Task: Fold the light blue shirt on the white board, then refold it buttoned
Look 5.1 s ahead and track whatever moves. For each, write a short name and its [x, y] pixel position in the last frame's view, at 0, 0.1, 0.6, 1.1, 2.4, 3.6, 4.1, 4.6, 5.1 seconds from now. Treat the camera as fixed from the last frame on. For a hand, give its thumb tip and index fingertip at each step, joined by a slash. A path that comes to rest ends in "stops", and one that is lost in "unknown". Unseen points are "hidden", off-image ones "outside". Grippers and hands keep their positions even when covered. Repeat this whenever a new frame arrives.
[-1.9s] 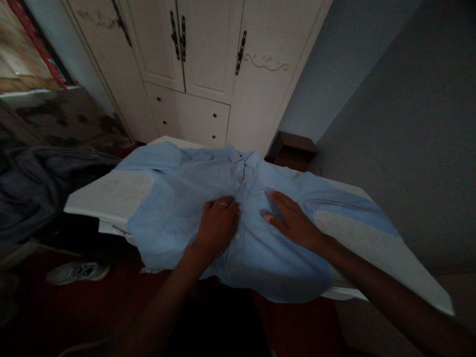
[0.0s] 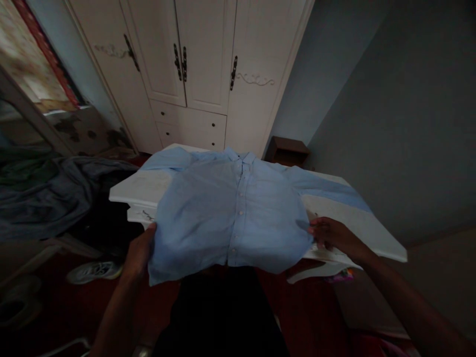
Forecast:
left hand: [158, 225]/[159, 237] [163, 231]/[162, 238] [163, 240]/[159, 243] unknown
right hand: [306, 229]/[310, 226] [307, 238]/[311, 234] [304, 252]/[317, 264] [304, 251]/[314, 266] [296, 266]/[285, 262] [244, 190]/[241, 193] stops

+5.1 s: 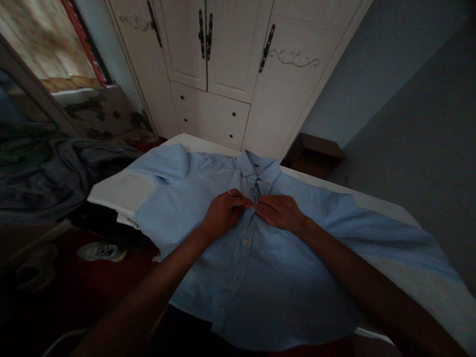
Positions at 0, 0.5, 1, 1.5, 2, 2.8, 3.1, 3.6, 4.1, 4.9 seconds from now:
left hand: [247, 204]/[256, 206] [247, 211]/[254, 212] [248, 212]/[251, 213] [247, 208]/[253, 213] [246, 208]/[254, 213] [246, 208]/[255, 213] [256, 220]/[254, 211] [250, 213]/[254, 212] [248, 209]/[252, 215] [248, 207]/[253, 213]

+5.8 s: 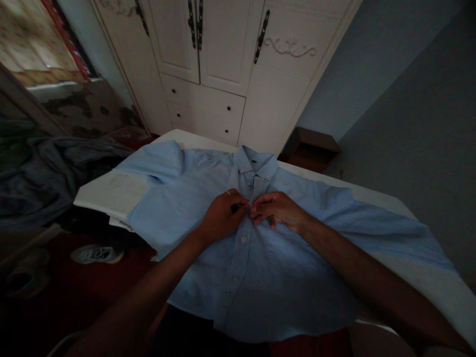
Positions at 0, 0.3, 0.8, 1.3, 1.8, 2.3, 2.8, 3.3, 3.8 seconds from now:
light blue button-up shirt: [243, 237] [244, 238] [243, 238] [243, 237] [242, 239] [242, 239] [240, 237] [241, 234] [243, 224]
left hand: [247, 206]/[251, 210] [247, 206]/[248, 207] [245, 204]/[246, 206] [243, 206]/[245, 199] [246, 208]/[248, 200] [246, 224]/[236, 195] [246, 223]/[236, 196] [238, 212]/[233, 196] [245, 179]/[251, 182]
right hand: [251, 211]/[251, 211] [252, 212]/[252, 212] [251, 212]/[252, 212] [247, 207]/[251, 209] [265, 211]/[260, 197] [295, 232]/[294, 206] [295, 232]/[293, 209] [293, 216]/[286, 209] [264, 186]/[249, 169]

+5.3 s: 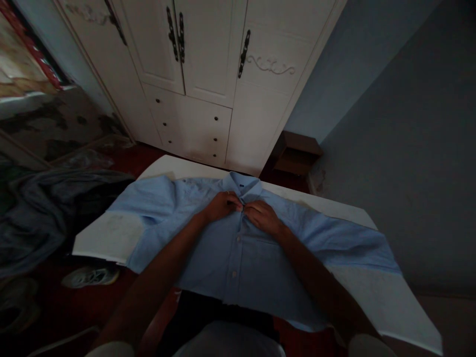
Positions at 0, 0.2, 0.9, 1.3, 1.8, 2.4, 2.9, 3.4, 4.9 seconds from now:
left hand: [241, 209]/[243, 209] [241, 209]/[244, 210] [242, 210]/[243, 210] [242, 212]/[244, 211] [244, 219]/[246, 215] [242, 213]/[245, 215] [239, 212]/[239, 218] [239, 211]/[236, 217] [240, 209]/[241, 215]

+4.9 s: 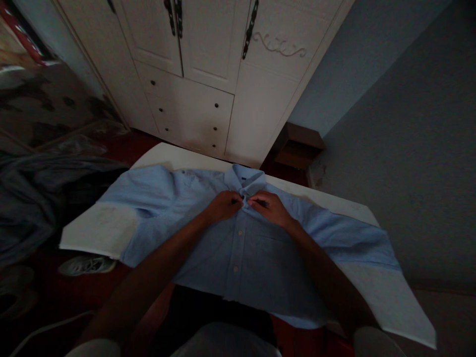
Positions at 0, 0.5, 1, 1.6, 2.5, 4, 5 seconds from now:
left hand: [241, 203]/[243, 209] [240, 203]/[244, 209] [240, 205]/[245, 209] [242, 204]/[241, 207] [241, 205]/[240, 207] [241, 206]/[240, 208] [239, 206]/[239, 200]
right hand: [249, 202]/[248, 206] [243, 212]/[245, 212] [244, 210]/[245, 212] [246, 211]/[245, 213] [244, 210]/[244, 211] [243, 211]/[244, 213] [246, 205]/[247, 206]

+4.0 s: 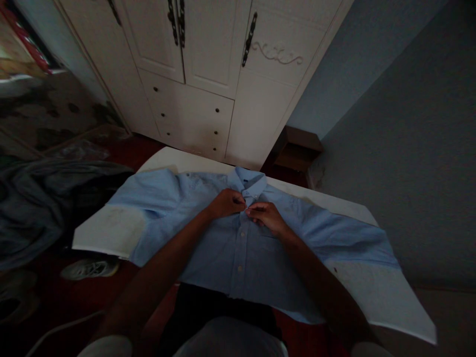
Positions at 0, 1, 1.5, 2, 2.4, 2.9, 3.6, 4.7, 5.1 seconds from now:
left hand: [244, 207]/[243, 209] [242, 207]/[241, 202] [242, 205]/[239, 195] [239, 202]/[232, 187] [238, 187]/[247, 181] [243, 182]/[243, 183] [244, 191]/[248, 188] [249, 193]/[251, 193] [250, 191]/[251, 191]
right hand: [246, 212]/[247, 213] [249, 205]/[249, 207] [280, 221]/[282, 205] [280, 221]/[283, 204] [282, 210]/[281, 200] [251, 191]/[243, 184] [252, 196]/[250, 197] [251, 196]/[250, 195] [250, 196]/[249, 192]

